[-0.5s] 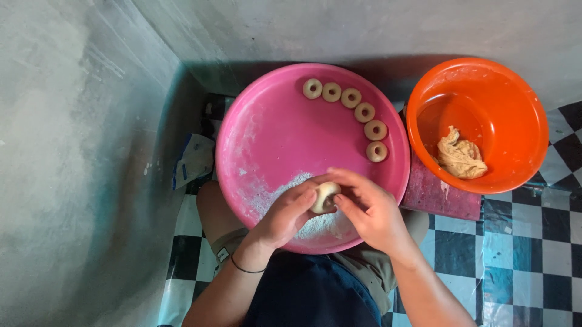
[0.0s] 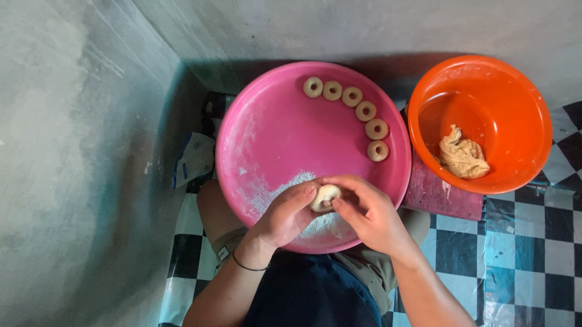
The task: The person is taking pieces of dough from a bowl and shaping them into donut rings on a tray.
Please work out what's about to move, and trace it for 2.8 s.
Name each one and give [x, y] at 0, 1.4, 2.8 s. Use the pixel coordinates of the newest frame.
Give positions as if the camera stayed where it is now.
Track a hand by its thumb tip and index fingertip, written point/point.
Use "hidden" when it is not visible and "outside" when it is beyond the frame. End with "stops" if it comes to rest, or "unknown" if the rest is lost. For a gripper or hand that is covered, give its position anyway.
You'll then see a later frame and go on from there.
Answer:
pale dough ring: [326, 198] [327, 203] [312, 192]
left hand: [314, 189]/[332, 198] [317, 189]/[341, 187] [306, 169]/[319, 178]
right hand: [329, 200]/[323, 180] [330, 207]/[325, 188] [332, 217]/[317, 193]

